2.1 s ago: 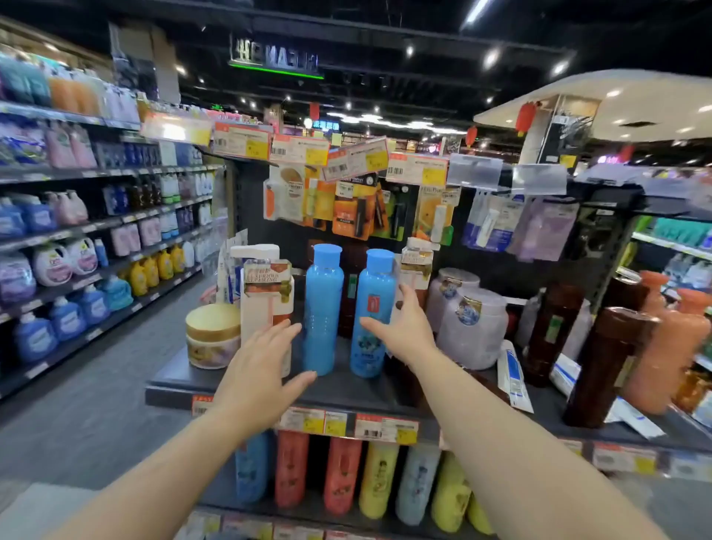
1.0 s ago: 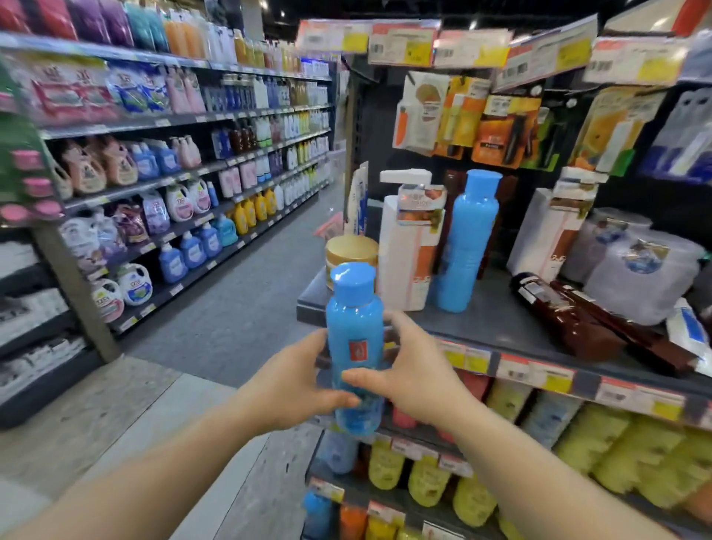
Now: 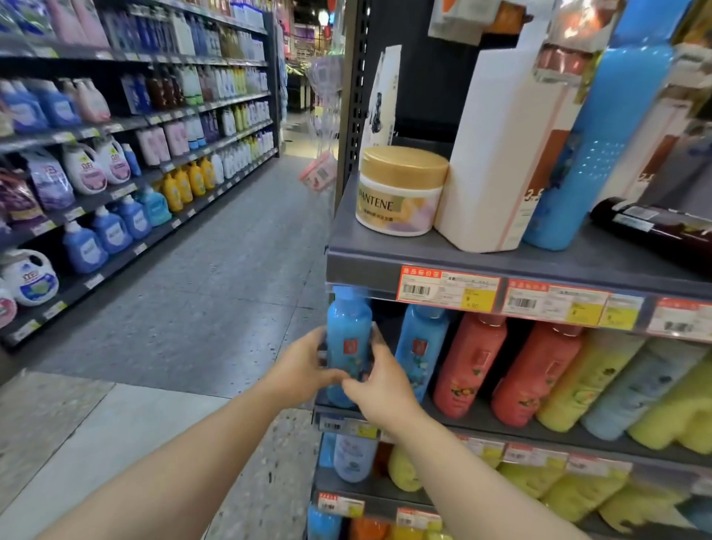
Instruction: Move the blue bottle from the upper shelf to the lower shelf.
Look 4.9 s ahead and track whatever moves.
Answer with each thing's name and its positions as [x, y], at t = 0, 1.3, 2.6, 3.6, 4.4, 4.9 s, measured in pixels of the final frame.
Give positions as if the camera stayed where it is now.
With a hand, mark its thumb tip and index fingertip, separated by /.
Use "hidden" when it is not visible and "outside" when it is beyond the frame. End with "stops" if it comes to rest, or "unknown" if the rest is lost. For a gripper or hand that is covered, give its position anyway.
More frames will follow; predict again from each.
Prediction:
blue bottle: [348, 345] [359, 326] [359, 326] [359, 326] hidden hidden
blue bottle: [601, 134] [601, 134] [606, 148] [346, 386] [357, 340] [358, 335]
left hand: [347, 377]/[345, 337] [356, 376]/[349, 332] [654, 238]/[625, 167] [343, 434]/[349, 401] [348, 382]/[351, 352] [369, 394]/[348, 353]
right hand: [341, 379]/[368, 318] [352, 408]/[368, 356] [576, 212]/[590, 180] [347, 449]/[344, 368] [341, 386]/[365, 359] [359, 392]/[373, 358]

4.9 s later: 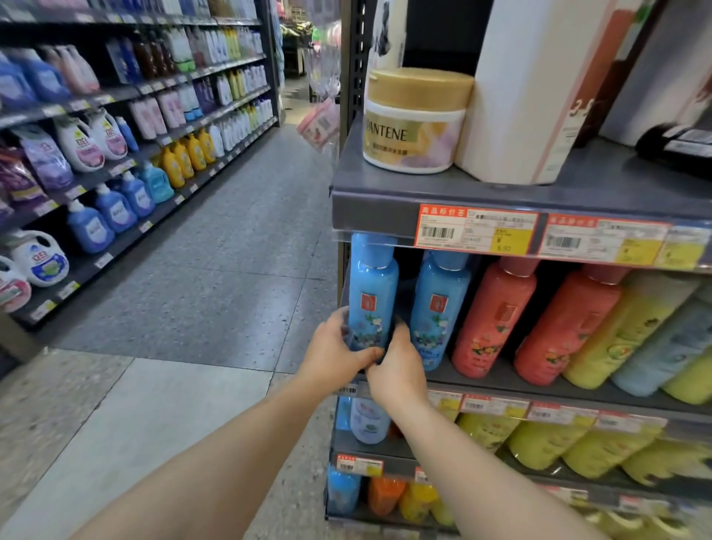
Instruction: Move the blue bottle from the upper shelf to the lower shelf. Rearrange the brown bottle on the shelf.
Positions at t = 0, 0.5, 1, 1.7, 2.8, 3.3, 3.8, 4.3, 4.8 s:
blue bottle: [370, 295] [373, 300] [373, 298] [380, 322] stops
blue bottle: [437, 310] [437, 310] [431, 309] [435, 330] stops
brown bottle with yellow sticker: [681, 148] [681, 148] [681, 148] [681, 148] [681, 148] [681, 148] outside outside [701, 74]
left hand: [384, 355]/[360, 314] [374, 348]/[356, 313] [381, 352]/[363, 321] [391, 355]/[357, 323] [628, 86]/[553, 37] outside/[633, 28] outside outside outside
right hand: [374, 353]/[387, 319] [399, 359]/[421, 355] [412, 349]/[435, 339] [424, 356]/[448, 328] [682, 122]/[684, 63] outside outside outside outside

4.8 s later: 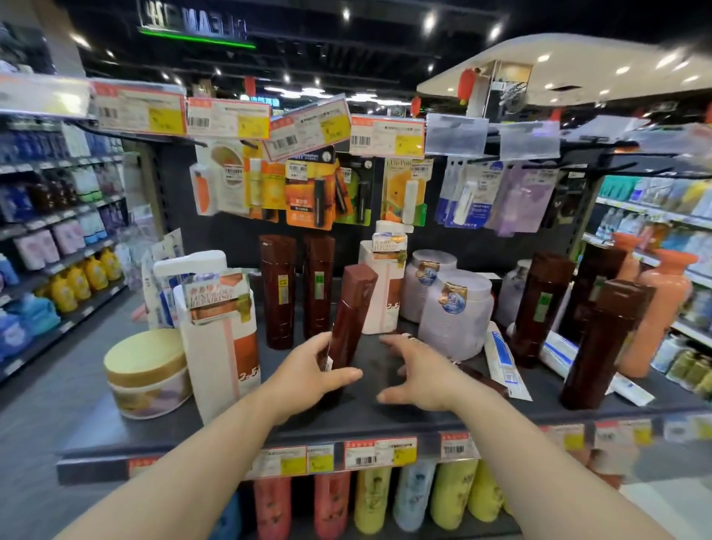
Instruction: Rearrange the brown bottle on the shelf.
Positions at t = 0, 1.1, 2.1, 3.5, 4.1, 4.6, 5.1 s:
brown bottle with yellow sticker: [349, 318] [319, 314] [282, 315] [275, 307] stops
brown bottle with green sticker: [484, 381] [484, 381] [484, 381] [484, 381] [443, 354] [461, 365] [490, 365]
white pump bottle: [218, 340] [218, 340] [222, 342] [323, 338] [381, 312] [388, 306] [388, 306]
left hand: [361, 373]/[352, 338] [315, 377]/[293, 333] [220, 410]/[203, 397] [328, 376]/[306, 337] [387, 353]/[364, 310] [415, 356]/[396, 309] [470, 379]/[470, 349]
right hand: [376, 398]/[379, 332] [314, 372]/[321, 345] [281, 368]/[282, 349] [338, 408]/[327, 359] [438, 371]/[435, 336] [469, 383]/[460, 359] [499, 374]/[481, 332]

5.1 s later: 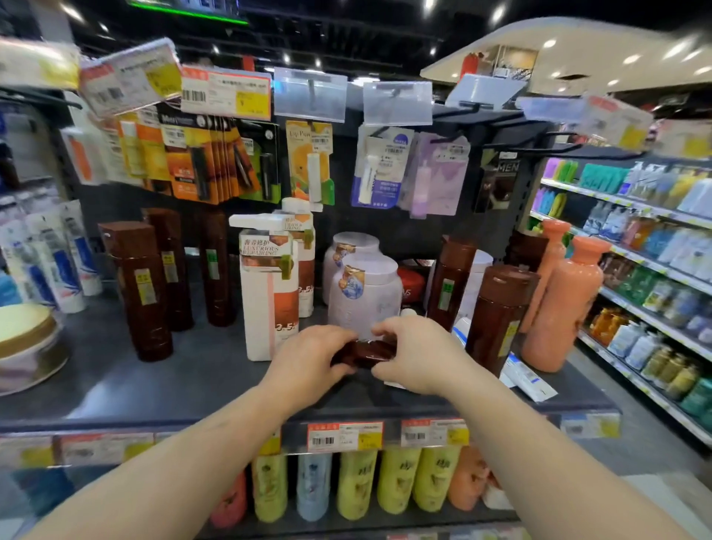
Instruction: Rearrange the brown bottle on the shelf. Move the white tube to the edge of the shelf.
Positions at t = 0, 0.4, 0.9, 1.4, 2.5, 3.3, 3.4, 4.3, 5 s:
brown bottle with green sticker: [365, 353] [322, 312] [168, 302] [176, 312] [198, 292] [202, 284] stops
white pump bottle: [269, 292] [269, 292] [269, 292] [269, 292] [269, 292] [269, 292] [269, 292] [269, 292] [284, 282]
left hand: [356, 368]/[361, 336] [324, 344]/[327, 322] [163, 339]/[158, 304] [178, 368]/[177, 342] [190, 364]/[211, 342] [134, 330]/[110, 320] [146, 342]/[88, 311] [181, 333]/[148, 305] [288, 343]/[296, 320]
right hand: [372, 363]/[369, 319] [344, 351]/[359, 306] [166, 359]/[171, 339] [170, 370]/[182, 347] [198, 373]/[202, 349] [198, 370]/[207, 342] [194, 370]/[199, 340] [226, 365]/[232, 335] [284, 357]/[284, 329]

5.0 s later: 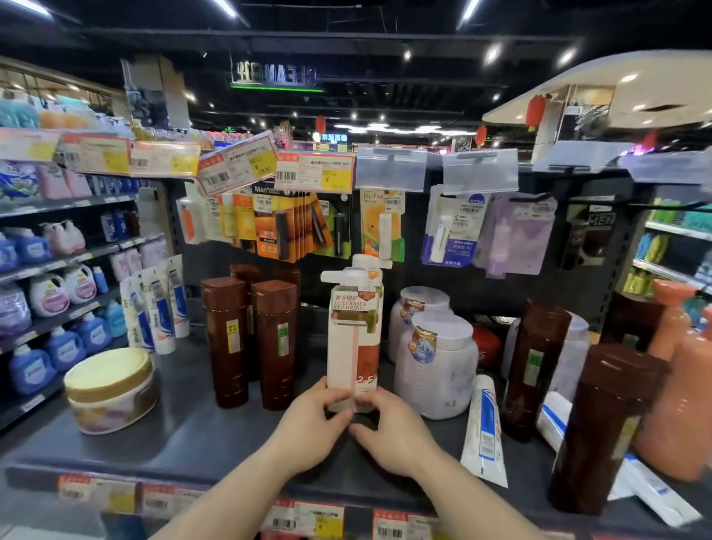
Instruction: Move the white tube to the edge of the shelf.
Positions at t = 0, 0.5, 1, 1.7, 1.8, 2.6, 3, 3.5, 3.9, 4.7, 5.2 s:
white tube with blue label: [485, 429] [485, 429] [485, 429] [485, 429] [485, 429] [485, 429] [492, 424] [413, 420] [314, 412] [173, 387] [274, 397]
Pantene jar with gold lid: [111, 390] [111, 390] [111, 390] [111, 390] [111, 390] [111, 390] [111, 390] [111, 390] [111, 390] [128, 390] [234, 419]
left hand: [354, 409]/[363, 383] [351, 402]/[352, 375] [354, 409]/[351, 378] [458, 389]/[435, 336] [457, 390]/[441, 342] [444, 399]/[415, 348] [493, 452]/[450, 446] [387, 400]/[380, 400] [310, 354]/[302, 353] [119, 408]/[103, 344] [207, 457]/[206, 364]
right hand: [349, 423]/[350, 391] [344, 419]/[346, 385] [338, 432]/[339, 388] [439, 397]/[468, 358] [438, 400]/[466, 358] [457, 419]/[465, 366] [497, 467]/[494, 404] [432, 445]/[433, 393] [318, 461]/[314, 439] [160, 440]/[174, 417] [261, 444]/[278, 413]

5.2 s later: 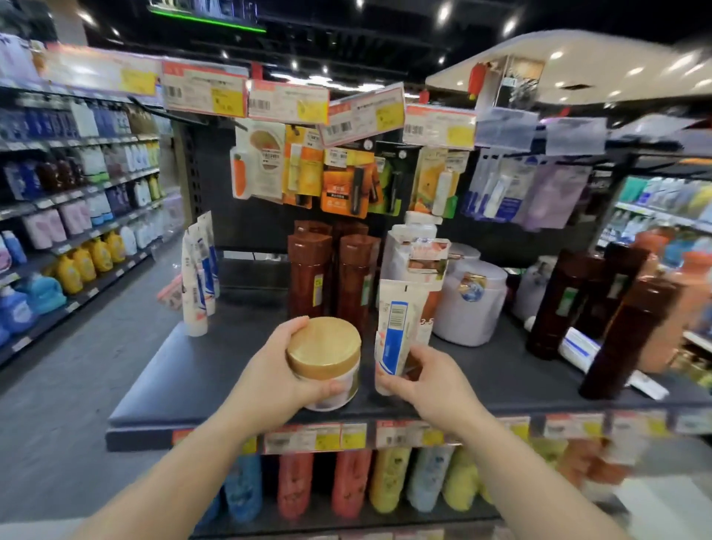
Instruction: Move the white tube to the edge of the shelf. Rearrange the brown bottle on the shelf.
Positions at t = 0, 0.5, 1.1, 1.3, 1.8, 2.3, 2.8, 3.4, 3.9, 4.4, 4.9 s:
white tube with blue label: [396, 334] [598, 336] [431, 312] [264, 312] [163, 301] [158, 298] [168, 302] [176, 296] [184, 295] [185, 314] [185, 314]
Pantene jar with gold lid: [325, 363] [487, 360] [495, 358] stops
left hand: [345, 389]/[309, 314] [528, 381]/[469, 318] [403, 359]/[403, 334] [273, 361]/[277, 338] [184, 352]/[185, 327] [183, 343]/[178, 325] [177, 343]/[185, 324] [183, 339]/[189, 315] [187, 348]/[186, 323] [199, 378]/[185, 358] [551, 422]/[516, 375]
right hand: [378, 377]/[381, 351] [538, 367]/[539, 349] [385, 357]/[383, 334] [258, 369]/[257, 347] [178, 357]/[188, 336] [170, 348]/[188, 331] [181, 361]/[190, 338] [172, 352]/[190, 337] [175, 351]/[193, 330] [222, 377]/[246, 362] [571, 431]/[556, 391]

